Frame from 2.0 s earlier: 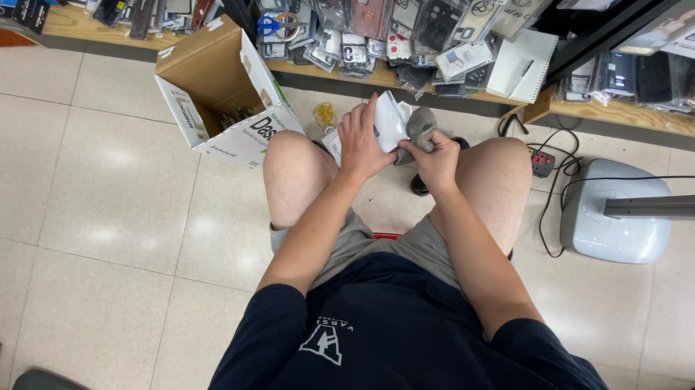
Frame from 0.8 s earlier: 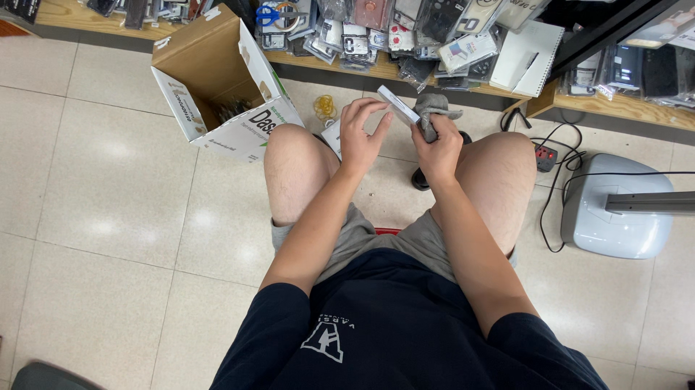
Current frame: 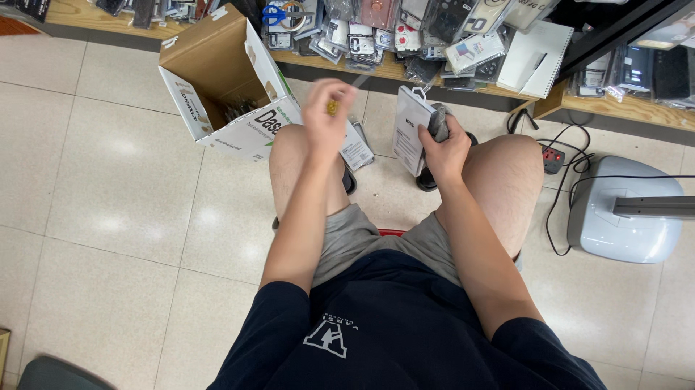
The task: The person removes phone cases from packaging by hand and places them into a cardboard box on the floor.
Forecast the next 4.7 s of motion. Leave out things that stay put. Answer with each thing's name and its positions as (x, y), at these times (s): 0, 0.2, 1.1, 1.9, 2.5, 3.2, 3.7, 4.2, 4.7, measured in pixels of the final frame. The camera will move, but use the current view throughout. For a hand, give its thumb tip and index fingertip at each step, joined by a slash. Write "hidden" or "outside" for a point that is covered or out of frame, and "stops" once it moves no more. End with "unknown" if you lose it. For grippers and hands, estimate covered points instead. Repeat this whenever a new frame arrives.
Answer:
white IRIS phone case package: (412, 131) (407, 131) (394, 130) (390, 129) (389, 128) (385, 124) (384, 130) stops
gray cleaning cloth: (438, 122) (434, 124) (425, 126) (429, 110) (427, 120) (430, 149) (434, 139) (443, 129) (435, 137)
thin clear plastic strip: (358, 81) (248, 72) hidden hidden hidden hidden hidden hidden hidden
left hand: (358, 93)/(355, 93) (243, 79)/(244, 82) (343, 134)/(338, 118) (401, 161)/(376, 93) (398, 160)/(375, 95) (398, 146)/(371, 89) (394, 154)/(390, 98) stops
right hand: (422, 123)/(432, 132) (420, 128)/(432, 133) (408, 130)/(420, 130) (403, 141)/(416, 136) (406, 140)/(420, 129) (440, 111)/(461, 100) (418, 120)/(427, 105) (419, 118)/(426, 110) (419, 120)/(418, 121)

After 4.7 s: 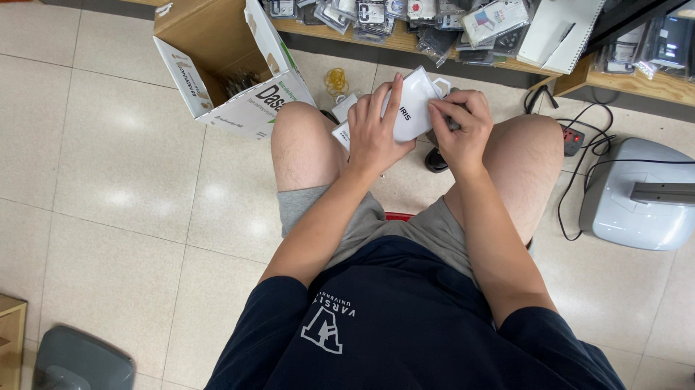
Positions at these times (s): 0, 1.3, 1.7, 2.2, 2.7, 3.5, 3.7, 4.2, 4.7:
white IRIS phone case package: (393, 113) (394, 112) (397, 111) (399, 112) (400, 113) (400, 114) (401, 113) (400, 104) (412, 129)
gray cleaning cloth: (450, 119) (447, 125) (454, 119) (454, 124) (456, 123) (447, 137) (445, 140) (441, 135) (457, 108)
left hand: (406, 134)/(399, 77) (411, 134)/(399, 77) (413, 134)/(401, 77) (416, 136)/(403, 80) (421, 137)/(406, 81) (417, 137)/(410, 82) (416, 138)/(410, 81) (424, 133)/(389, 70) (417, 116)/(400, 98)
right hand: (433, 100)/(432, 101) (437, 99)/(437, 101) (435, 99)/(435, 102) (434, 103)/(446, 88) (440, 101)/(447, 96) (440, 105)/(452, 100) (439, 106)/(453, 100) (439, 104)/(465, 93) (460, 97)/(464, 75)

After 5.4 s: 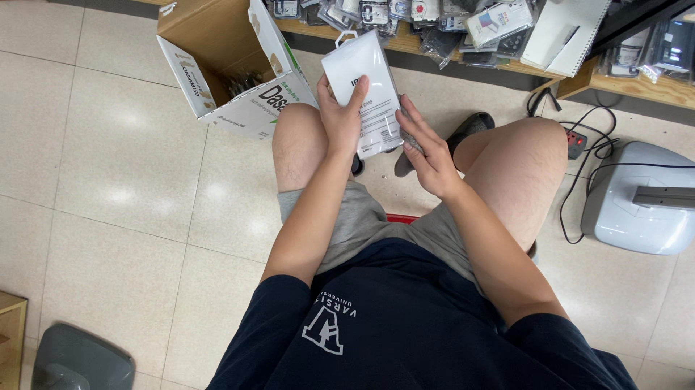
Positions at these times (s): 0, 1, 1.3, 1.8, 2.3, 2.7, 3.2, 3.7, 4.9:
white IRIS phone case package: (363, 95) (362, 94) (405, 126) (372, 96) (415, 138) (416, 145) (397, 137) (382, 122) (410, 159)
gray cleaning cloth: (409, 147) (402, 156) (434, 113) (401, 154) (443, 93) (432, 102) (419, 85) (408, 91) (443, 92)
left hand: (365, 79)/(339, 69) (365, 76)/(329, 63) (414, 107)/(381, 77) (381, 77)/(341, 60) (434, 123)/(404, 85) (420, 118)/(412, 97) (396, 103)/(402, 89) (391, 93)/(399, 81) (415, 115)/(435, 124)
right hand: (407, 141)/(400, 112) (404, 144)/(396, 109) (429, 119)/(434, 81) (405, 138)/(405, 98) (444, 109)/(462, 72) (438, 110)/(458, 84) (399, 143)/(400, 103) (398, 144)/(400, 109) (426, 127)/(426, 118)

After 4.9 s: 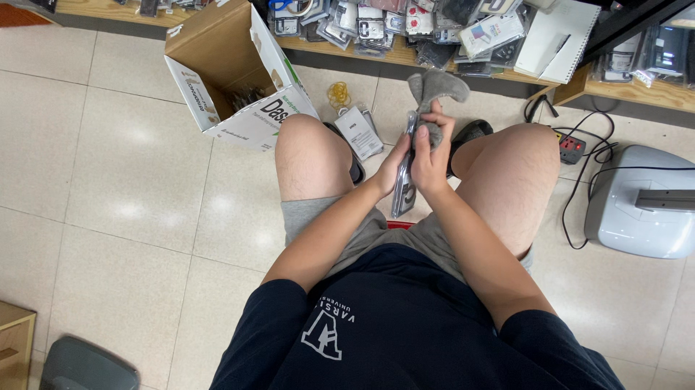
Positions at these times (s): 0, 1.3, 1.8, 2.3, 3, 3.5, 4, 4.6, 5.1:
white IRIS phone case package: (406, 165) (375, 127) (377, 130) (404, 149) (370, 127) (388, 139) (394, 151) (407, 128) (417, 146)
gray cleaning cloth: (435, 100) (386, 125) (396, 114) (424, 89) (384, 124) (411, 113) (409, 108) (445, 124) (461, 108)
left hand: (409, 123)/(430, 131) (364, 104)/(390, 106) (376, 101)/(401, 103) (405, 121)/(395, 95) (365, 97)/(348, 80) (395, 107)/(406, 93) (391, 117)/(385, 94) (388, 104)/(394, 95) (431, 136)/(413, 122)
right hand: (420, 133)/(420, 125) (383, 161)/(380, 131) (394, 142)/(402, 114) (414, 129)/(418, 96) (383, 163)/(376, 132) (413, 129)/(415, 108) (401, 142)/(397, 108) (428, 112)/(429, 110) (464, 106)/(470, 103)

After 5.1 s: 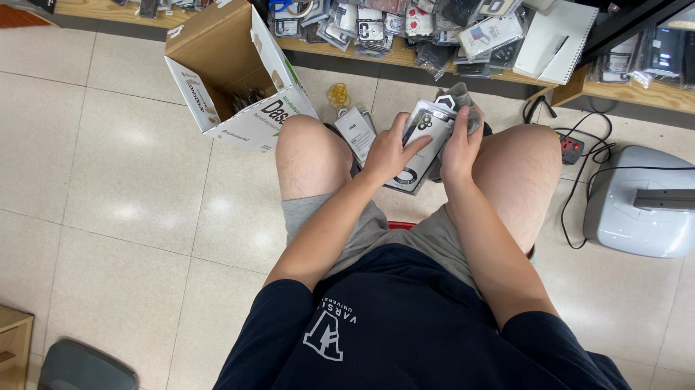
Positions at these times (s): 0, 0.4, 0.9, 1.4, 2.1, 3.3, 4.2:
white IRIS phone case package: (417, 146) (366, 101) (414, 138) (363, 101) (418, 135) (377, 108) (389, 125)
gray cleaning cloth: (460, 108) (412, 141) (456, 114) (413, 144) (435, 88) (395, 111) (402, 103)
left hand: (430, 137)/(413, 122) (366, 84)/(349, 89) (424, 125)/(407, 116) (360, 85)/(348, 93) (413, 128)/(410, 101) (382, 102)/(384, 91) (378, 109)/(387, 99)
right hand: (464, 106)/(469, 103) (402, 133)/(402, 121) (443, 99)/(455, 95) (395, 138)/(391, 125) (434, 121)/(437, 84) (390, 143)/(394, 113) (391, 150)/(387, 117)

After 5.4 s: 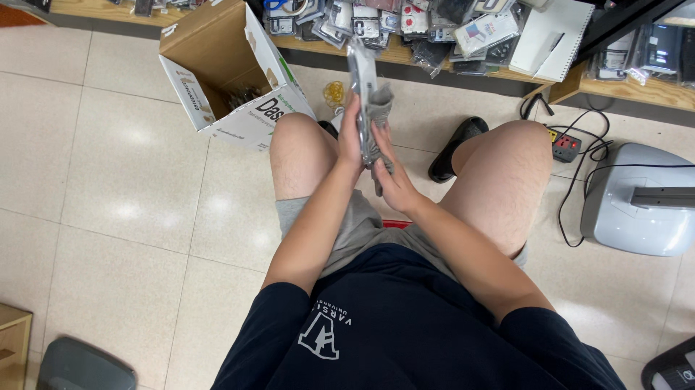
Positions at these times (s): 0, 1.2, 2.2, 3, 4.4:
white IRIS phone case package: (364, 100) (409, 129) (391, 120) (413, 137) (373, 104)
gray cleaning cloth: (380, 121) (434, 97) (417, 98) (442, 93) (429, 105)
left hand: (360, 91)/(358, 72) (415, 123)/(424, 99) (390, 111)/(409, 103) (420, 137)/(422, 108) (389, 108)/(355, 95)
right hand: (377, 156)/(371, 124) (432, 111)/(444, 85) (408, 115)/(417, 86) (440, 102)/(452, 78) (414, 119)/(444, 87)

